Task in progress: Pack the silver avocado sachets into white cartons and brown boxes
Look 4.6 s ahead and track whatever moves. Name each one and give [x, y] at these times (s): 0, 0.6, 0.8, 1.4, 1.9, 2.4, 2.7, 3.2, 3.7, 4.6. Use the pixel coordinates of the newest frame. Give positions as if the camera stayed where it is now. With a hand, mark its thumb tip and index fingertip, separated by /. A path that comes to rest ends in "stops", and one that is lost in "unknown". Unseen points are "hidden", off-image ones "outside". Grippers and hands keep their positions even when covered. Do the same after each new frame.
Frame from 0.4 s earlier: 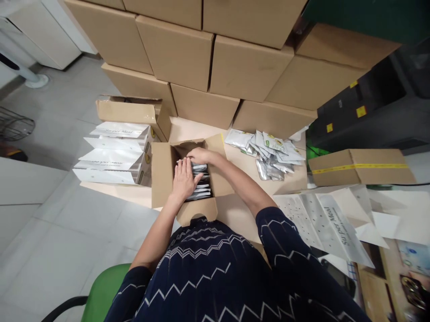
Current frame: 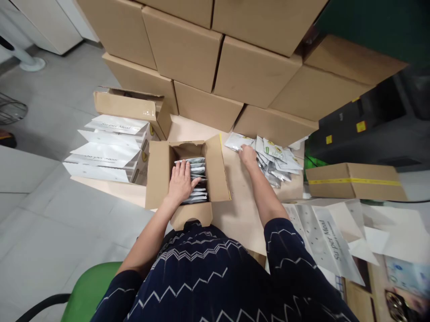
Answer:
silver avocado sachet: [239, 142] [239, 142] [239, 142] [237, 143] [235, 147] [235, 169] [235, 185] [186, 177] [181, 158] hidden

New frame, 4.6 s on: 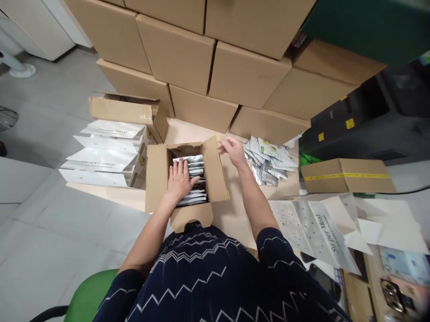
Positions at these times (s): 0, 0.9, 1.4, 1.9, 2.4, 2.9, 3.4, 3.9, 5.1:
silver avocado sachet: hidden [242, 147] [239, 161] [225, 146] [177, 151] [181, 157] [182, 155] [184, 158] hidden
right hand: [220, 139]/[215, 141] [244, 151]/[242, 147] [246, 161]/[247, 159] [250, 145]/[245, 140] [193, 148]/[188, 146] [196, 157]/[192, 156] [193, 154]/[189, 155] [182, 161]/[184, 162] [207, 126]/[205, 132]

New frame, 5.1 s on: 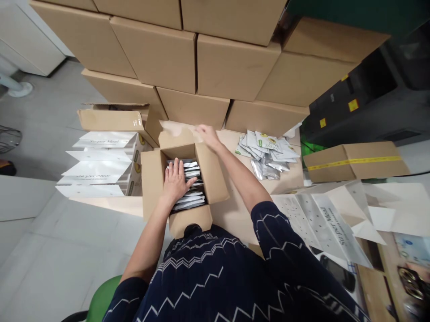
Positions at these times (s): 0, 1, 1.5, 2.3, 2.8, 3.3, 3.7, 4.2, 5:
silver avocado sachet: [267, 141] [255, 126] [174, 153] [180, 163] [180, 163] hidden hidden hidden hidden
silver avocado sachet: hidden hidden [257, 143] [257, 143] [257, 143] [257, 143] [257, 141] [234, 145] [174, 157]
right hand: [198, 126]/[198, 133] [263, 125]/[260, 117] [184, 151]/[177, 147] [183, 161]/[182, 160] [184, 161]/[181, 161] [240, 129]/[242, 128] [246, 144]/[251, 141] unknown

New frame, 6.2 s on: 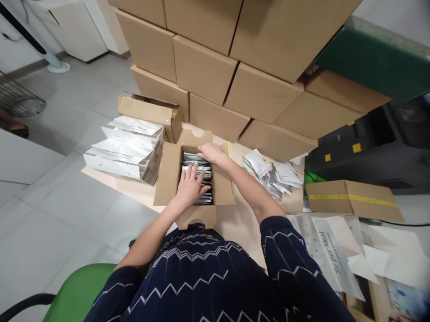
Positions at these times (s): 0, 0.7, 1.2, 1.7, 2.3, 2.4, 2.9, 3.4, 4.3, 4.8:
brown cardboard box with yellow tape: [196, 181] [202, 175] [204, 179] [206, 178] [206, 176] [205, 175] [206, 174] [208, 177] [205, 169] [201, 130]
left hand: [207, 186]/[203, 172] [184, 196]/[189, 190] [158, 184]/[154, 180] [170, 187]/[180, 184] [178, 201]/[185, 189] [181, 195]/[184, 187] [187, 179]/[172, 152] [183, 179]/[182, 164] [191, 182]/[185, 160] [197, 188]/[197, 177]
right hand: [199, 153]/[201, 152] [239, 171]/[239, 174] [240, 187]/[241, 175] [237, 186]/[227, 181] [234, 195]/[228, 182] [234, 190]/[230, 179] [227, 180]/[238, 158] [229, 178]/[232, 161] [219, 189]/[230, 164] [205, 146]/[223, 130]

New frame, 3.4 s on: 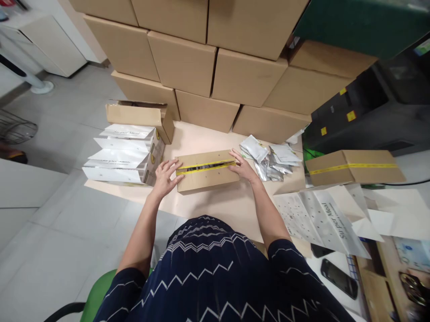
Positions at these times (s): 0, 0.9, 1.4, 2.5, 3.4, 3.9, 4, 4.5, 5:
brown cardboard box with yellow tape: [206, 170] [203, 163] [192, 125] stops
white Super Meal carton: [316, 220] [316, 220] [316, 220] [316, 198] [224, 181] [224, 186] stops
left hand: [183, 176]/[180, 162] [192, 178]/[182, 157] [199, 183]/[197, 172] [226, 196]/[230, 192] [207, 206]/[209, 194] [227, 211]/[223, 210] [229, 213]/[225, 211] [221, 215]/[218, 199] [224, 208]/[222, 208]
right hand: [228, 167]/[228, 151] [220, 180]/[227, 154] [199, 140]/[215, 121] [310, 206]/[299, 204] [251, 196]/[237, 198] unknown

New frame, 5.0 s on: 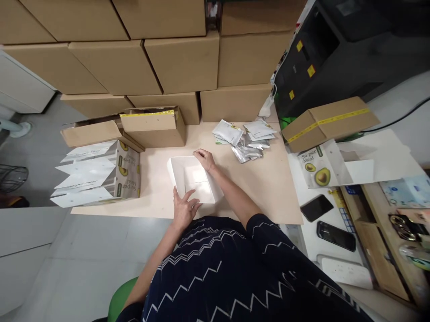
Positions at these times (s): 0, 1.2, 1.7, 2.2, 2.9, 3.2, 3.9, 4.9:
silver avocado sachet: [228, 132] [232, 130] [192, 168] [199, 194] [205, 197] stops
silver avocado sachet: hidden hidden [222, 136] [222, 136] [222, 136] [225, 133] hidden [201, 188]
left hand: [199, 202]/[199, 202] [200, 205]/[198, 199] [200, 204]/[197, 198] [200, 203]/[192, 197] [200, 201]/[199, 192] [200, 201]/[201, 198] stops
right hand: [196, 152]/[194, 156] [241, 129]/[240, 133] [200, 165]/[197, 164] [194, 197]/[196, 198] [203, 172]/[203, 175] [230, 131]/[232, 129] unknown

